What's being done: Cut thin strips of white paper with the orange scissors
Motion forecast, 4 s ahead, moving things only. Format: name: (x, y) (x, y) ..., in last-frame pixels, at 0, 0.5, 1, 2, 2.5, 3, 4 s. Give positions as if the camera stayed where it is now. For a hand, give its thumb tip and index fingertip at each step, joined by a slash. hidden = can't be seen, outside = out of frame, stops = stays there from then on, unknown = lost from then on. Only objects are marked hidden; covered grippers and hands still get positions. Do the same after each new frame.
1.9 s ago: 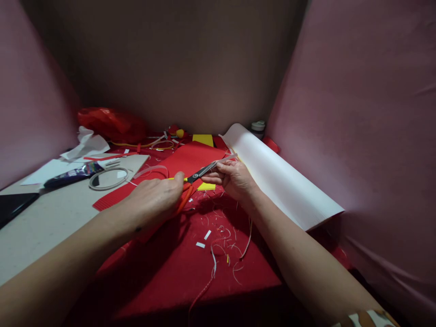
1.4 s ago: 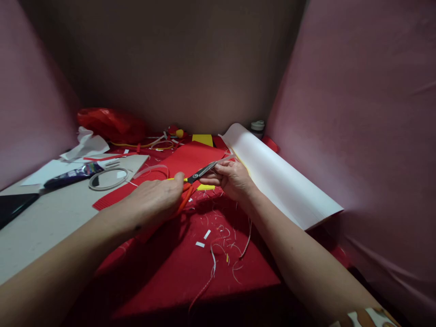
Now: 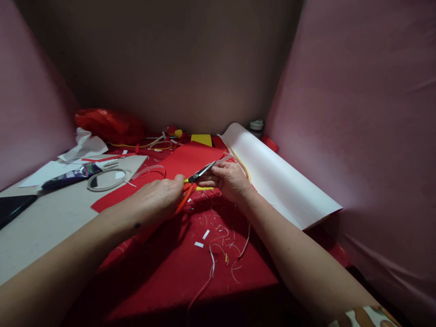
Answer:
orange-handled scissors: (191, 180) (189, 159) (186, 163) (188, 178) (187, 180) (171, 172) (137, 153)
long white paper strip: (218, 163) (213, 166) (207, 168) (207, 167) (206, 169) (194, 170) (178, 181)
left hand: (182, 191)/(180, 192) (188, 174)/(188, 156) (184, 176)/(184, 164) (175, 190)/(175, 187) (176, 191)/(175, 188) unknown
right hand: (207, 168)/(206, 171) (206, 169)/(202, 172) (213, 163)/(213, 162) (207, 169)/(204, 171) (206, 171)/(203, 172) (210, 166)/(207, 167) (205, 173)/(203, 174)

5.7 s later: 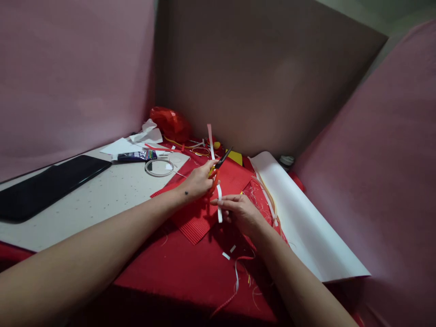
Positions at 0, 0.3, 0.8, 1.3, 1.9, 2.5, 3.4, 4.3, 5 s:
orange-handled scissors: (216, 167) (222, 174) (230, 186) (226, 186) (228, 181) (231, 194) hidden (226, 183) (224, 177)
long white paper strip: (218, 184) (237, 181) (241, 192) (245, 171) (246, 172) (266, 185) (250, 183) (246, 188) (247, 189)
red corrugated paper sheet: (204, 194) (204, 194) (204, 194) (210, 200) (218, 209) stops
left hand: (219, 181)/(221, 166) (234, 190)/(226, 179) (235, 208)/(234, 193) (231, 205)/(227, 197) (235, 203)/(232, 187) (232, 215)/(230, 202) unknown
right hand: (217, 203)/(212, 204) (231, 192)/(233, 189) (247, 183)/(244, 180) unknown

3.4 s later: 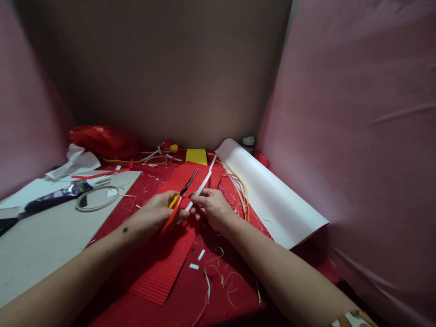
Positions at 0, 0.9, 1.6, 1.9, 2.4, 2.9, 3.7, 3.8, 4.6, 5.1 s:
orange-handled scissors: hidden (177, 191) (170, 186) (176, 192) (177, 203) stops
right hand: (189, 198)/(191, 198) (193, 200)/(194, 191) (197, 192)/(198, 190) (197, 191)/(198, 189) (198, 188)/(198, 191) (197, 190)/(195, 191) (197, 192)/(197, 193) (198, 192)/(198, 193) (201, 187)/(203, 188) (198, 190)/(199, 189)

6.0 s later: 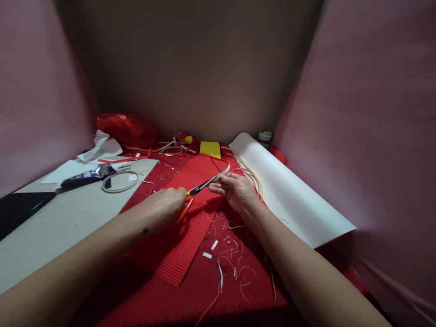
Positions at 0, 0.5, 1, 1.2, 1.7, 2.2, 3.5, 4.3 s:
orange-handled scissors: (191, 193) (190, 192) (191, 192) (192, 193) (193, 194) (165, 157) (187, 191) (186, 192)
long white paper strip: (222, 174) (221, 174) (222, 174) (222, 174) (220, 176) (209, 180) (221, 178) (221, 177)
left hand: (187, 213)/(182, 206) (184, 210)/(181, 204) (184, 206)/(181, 204) (184, 211)/(183, 205) (184, 211)/(184, 207) (171, 172)/(173, 161) (181, 204)/(179, 203) (178, 209)/(177, 205)
right hand: (219, 178)/(223, 178) (215, 178)/(217, 178) (214, 178)/(219, 178) (214, 181)/(215, 179) (212, 184)/(213, 181) (215, 178)/(219, 178) (210, 182)/(210, 184) (211, 182)/(210, 185)

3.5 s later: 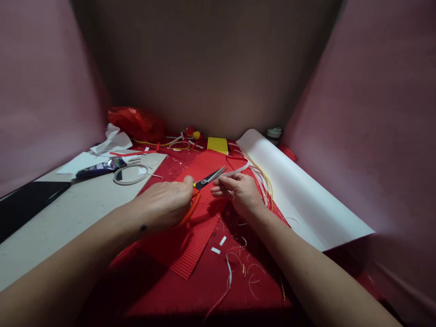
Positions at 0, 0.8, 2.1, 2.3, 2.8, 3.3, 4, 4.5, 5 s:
orange-handled scissors: (196, 186) (194, 186) (194, 169) (197, 171) (197, 173) (194, 173) (192, 173) (184, 173) (179, 174)
long white paper strip: (230, 174) (231, 173) (221, 178) (224, 176) (226, 175) (229, 174) (228, 173) (240, 166) (236, 167)
left hand: (190, 199)/(188, 198) (186, 203)/(185, 199) (209, 185)/(201, 178) (207, 193)/(201, 180) (203, 195)/(200, 182) (196, 195)/(194, 183) (193, 195)/(190, 185) (185, 191)/(180, 183) (177, 191)/(173, 183)
right hand: (219, 177)/(220, 179) (220, 178)/(219, 181) (220, 182)/(215, 185) (220, 180)/(213, 181) (235, 167)/(230, 166) (244, 161)/(241, 160) (244, 162)/(239, 160) (247, 160)/(244, 158) (250, 160)/(247, 158)

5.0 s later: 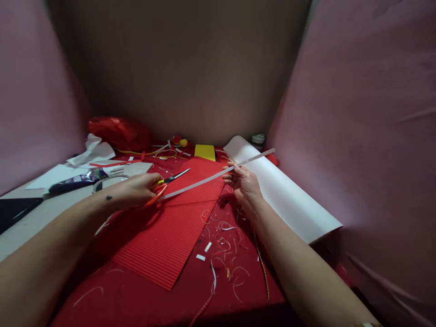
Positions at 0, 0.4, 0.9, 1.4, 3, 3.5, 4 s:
orange-handled scissors: (164, 183) (161, 184) (159, 186) (159, 185) (172, 191) (166, 178) (162, 166)
long white paper strip: (221, 174) (216, 175) (212, 177) (211, 178) (201, 186) (209, 189) (211, 179)
left hand: (162, 200)/(158, 193) (156, 199)/(153, 193) (156, 199)/(153, 195) (154, 199)/(151, 194) (173, 211)/(172, 204) unknown
right hand: (234, 166)/(231, 164) (237, 165)/(234, 163) (243, 164)/(240, 161) (245, 164)/(242, 161) (218, 183)/(216, 182) (221, 178)/(222, 177) (222, 173)/(223, 171)

